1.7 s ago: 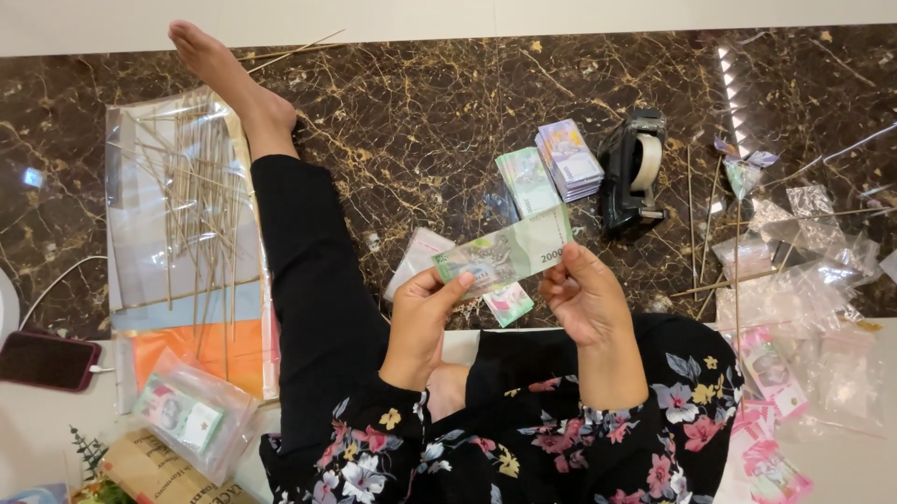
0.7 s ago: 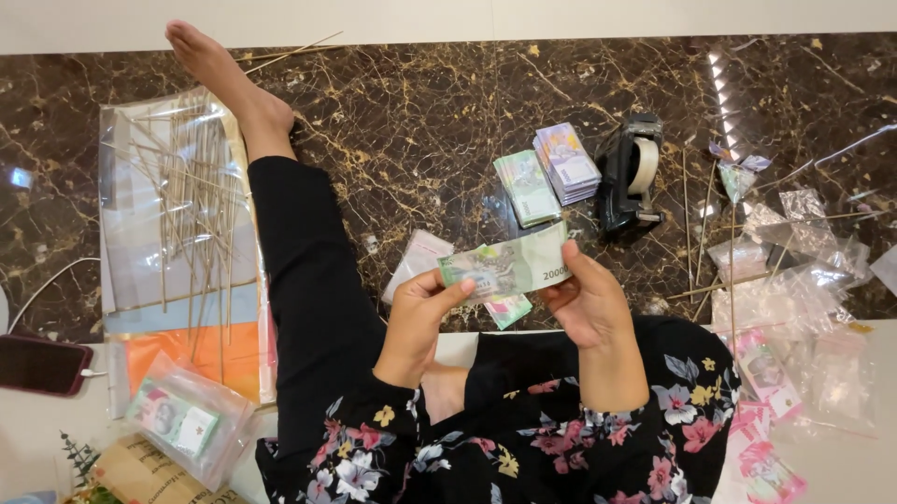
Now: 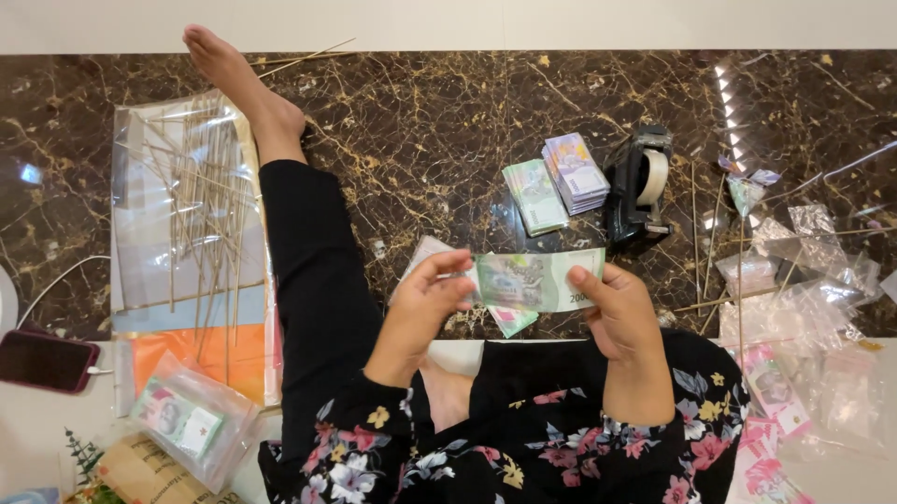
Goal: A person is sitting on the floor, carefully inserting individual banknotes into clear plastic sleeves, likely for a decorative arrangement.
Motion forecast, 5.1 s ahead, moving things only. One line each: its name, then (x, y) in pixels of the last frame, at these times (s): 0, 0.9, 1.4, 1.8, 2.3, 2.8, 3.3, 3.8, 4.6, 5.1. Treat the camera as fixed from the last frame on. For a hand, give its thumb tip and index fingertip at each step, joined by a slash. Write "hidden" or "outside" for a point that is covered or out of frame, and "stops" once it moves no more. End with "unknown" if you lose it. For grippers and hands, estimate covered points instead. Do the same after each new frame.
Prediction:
green 20000 rupiah banknote: (540, 280) (499, 299) (505, 297) (505, 280) (522, 283) (526, 278) (561, 246) (553, 245) (528, 231) (555, 228)
clear plastic sleeve: hidden hidden hidden hidden hidden hidden (432, 274) (428, 283) (480, 285) (479, 273)
left hand: (474, 280)/(467, 253) (492, 287)/(496, 289) (448, 260)/(458, 275) (449, 256)/(450, 265) (485, 278)/(487, 276) (474, 276)/(470, 270) (469, 307)/(460, 260) (467, 307)/(465, 266) (487, 294)/(487, 269) (519, 299)/(517, 269)
right hand: (575, 271)/(572, 269) (496, 284)/(506, 285) (559, 265)/(565, 287) (594, 252)/(560, 257) (538, 285)/(546, 249) (571, 281)/(578, 267) (593, 270)/(613, 249) (578, 274)/(581, 254) (530, 286)/(550, 242) (529, 279)/(571, 245)

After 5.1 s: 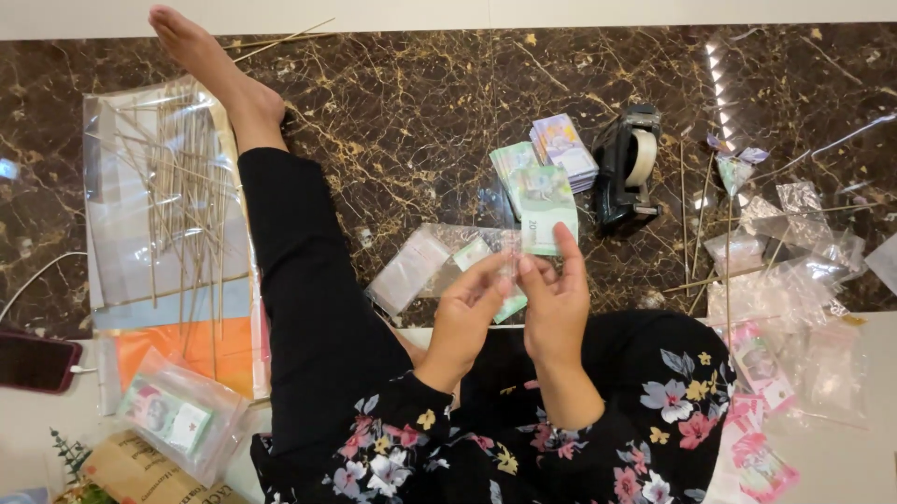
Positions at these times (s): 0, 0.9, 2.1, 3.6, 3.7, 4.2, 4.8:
green 20000 rupiah banknote: (547, 210) (559, 184) (487, 219) (547, 220) (560, 215) (508, 221) (482, 232)
clear plastic sleeve: (469, 258) (463, 229) (452, 244) (431, 248) (424, 251) (469, 282) (446, 243)
left hand: (511, 283)/(508, 253) (478, 266)/(496, 255) (496, 286)/(491, 253) (448, 276)/(445, 250) (451, 279)/(452, 250) (470, 291)/(482, 269) (440, 255)/(433, 234)
right hand: (521, 263)/(563, 227) (504, 274)/(554, 231) (478, 297)/(512, 235) (521, 285)/(556, 244) (533, 274)/(571, 232) (510, 288)/(524, 238) (488, 297)/(505, 250)

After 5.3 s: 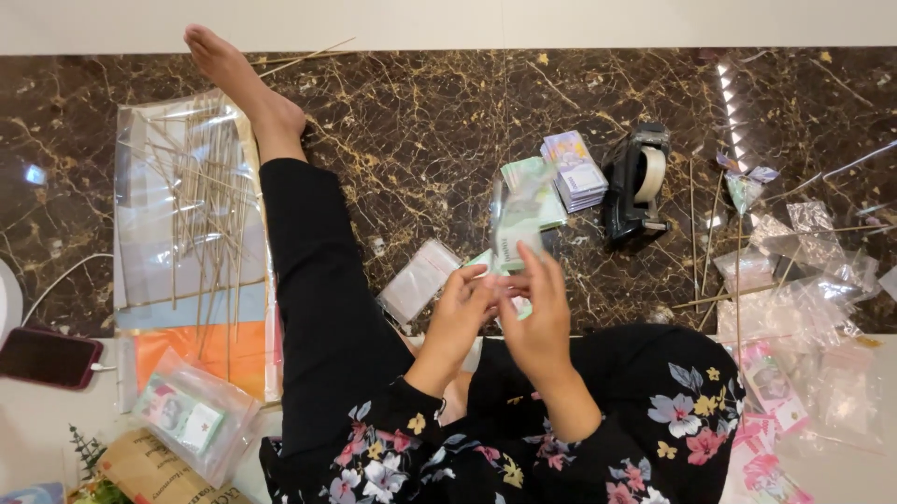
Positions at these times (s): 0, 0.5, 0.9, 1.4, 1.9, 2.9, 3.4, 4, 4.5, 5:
green 20000 rupiah banknote: (520, 221) (500, 250) (481, 265) (483, 268) (497, 252) (558, 257) (533, 257) (556, 276) (528, 288) (536, 270)
clear plastic sleeve: (510, 238) (437, 274) (489, 253) (489, 251) (459, 233) (499, 252) (489, 249) (489, 248) (500, 258) (485, 255)
left hand: (490, 278)/(488, 268) (452, 286)/(419, 243) (483, 287)/(482, 309) (492, 287)/(483, 304) (463, 268)/(462, 274) (506, 304)/(502, 302) (484, 306)/(481, 307) (508, 315)/(494, 300) (494, 316)/(485, 321) (480, 304)/(480, 306)
right hand: (500, 291)/(523, 243) (509, 287)/(518, 256) (516, 286)/(537, 245) (561, 263)/(551, 271) (527, 283)/(538, 261) (509, 289)/(523, 284) (601, 260)/(595, 266) (517, 308)/(536, 273) (579, 257)/(578, 243) (562, 283)/(559, 244)

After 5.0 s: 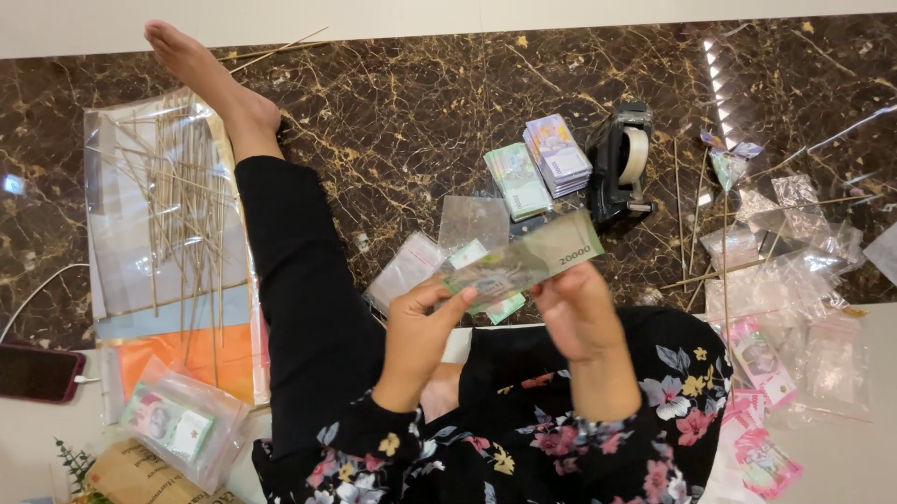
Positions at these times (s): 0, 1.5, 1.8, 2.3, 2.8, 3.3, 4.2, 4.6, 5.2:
green 20000 rupiah banknote: (524, 260) (488, 310) (485, 306) (492, 324) (491, 317) (496, 293) (489, 277) (484, 271) (484, 280)
clear plastic sleeve: (472, 246) (499, 262) (481, 248) (461, 247) (445, 239) (435, 233) (441, 246) (436, 243) (449, 243)
left hand: (469, 297)/(469, 299) (482, 319)/(484, 317) (486, 330)/(481, 297) (450, 302)/(446, 310) (431, 289)/(439, 297) (406, 270)/(436, 286) (434, 287)/(436, 298) (430, 282)/(432, 296) (440, 289)/(438, 305)
right hand: (550, 272)/(546, 233) (482, 315)/(492, 316) (488, 313)/(497, 318) (543, 295)/(548, 307) (562, 271)/(559, 290) (540, 292)/(547, 273) (555, 291)/(556, 261) (544, 295)/(551, 260) (599, 251)/(541, 253)

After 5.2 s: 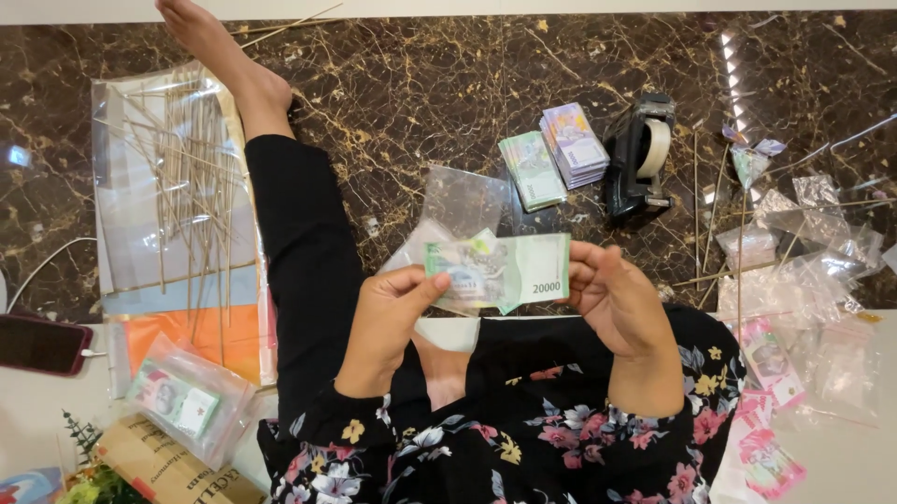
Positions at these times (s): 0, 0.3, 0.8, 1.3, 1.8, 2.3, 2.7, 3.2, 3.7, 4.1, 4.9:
green 20000 rupiah banknote: (496, 270) (514, 277) (536, 257) (526, 240) (530, 230) (517, 259) (519, 263) (496, 268) stops
clear plastic sleeve: (461, 231) (473, 235) (479, 244) (432, 232) (430, 230) (445, 217) (447, 220) (423, 194) (425, 199) (426, 207) (460, 223)
left hand: (451, 278)/(449, 294) (460, 287)/(452, 299) (456, 283)/(459, 288) (433, 265)/(414, 220) (428, 246)/(412, 216) (425, 229)/(421, 205) (433, 228)/(424, 202) (441, 231)/(427, 198) (444, 236)/(424, 202) (438, 233)/(419, 198) (476, 254)/(460, 211)
right hand: (617, 244)/(555, 244) (557, 279)/(562, 267) (578, 263)/(587, 247) (552, 272)/(554, 261) (554, 262)/(567, 246) (534, 306)/(550, 288) (530, 309)/(547, 294) (516, 314)/(529, 291) (520, 317)/(531, 293) stops

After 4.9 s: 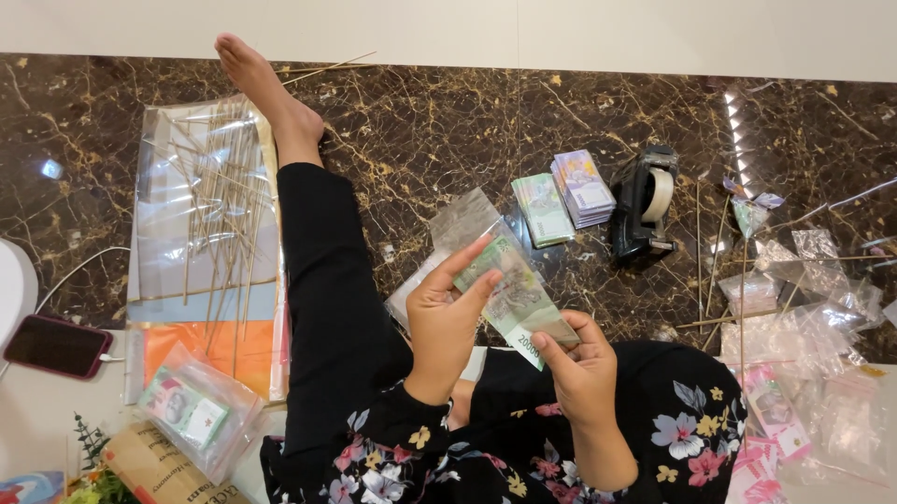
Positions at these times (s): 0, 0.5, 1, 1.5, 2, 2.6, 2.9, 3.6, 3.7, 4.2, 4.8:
green 20000 rupiah banknote: (514, 298) (515, 295) (511, 286) (521, 282) (543, 295) (546, 307) (544, 310) (550, 311) (551, 312) (550, 310) (541, 310)
clear plastic sleeve: (484, 252) (486, 249) (488, 232) (511, 250) (528, 260) (524, 282) (514, 276) (528, 284) stops
left hand: (497, 281)/(484, 241) (512, 292)/(500, 252) (522, 290)/(507, 251) (534, 290)/(514, 250) (564, 322)/(477, 239) (547, 309)/(542, 298) (516, 295)/(517, 284) (534, 305)/(535, 300) (539, 306)/(538, 305) (493, 286)/(498, 264) (498, 295)/(503, 282)
right hand: (539, 343)/(549, 319) (539, 339)/(546, 313) (547, 325)/(562, 306) (555, 315)/(565, 302) (552, 324)/(569, 308) (556, 320)/(574, 319) (552, 323)/(566, 324) (546, 331)/(562, 318) (543, 329)/(561, 316) (544, 325)/(566, 325) (542, 324)/(563, 325)

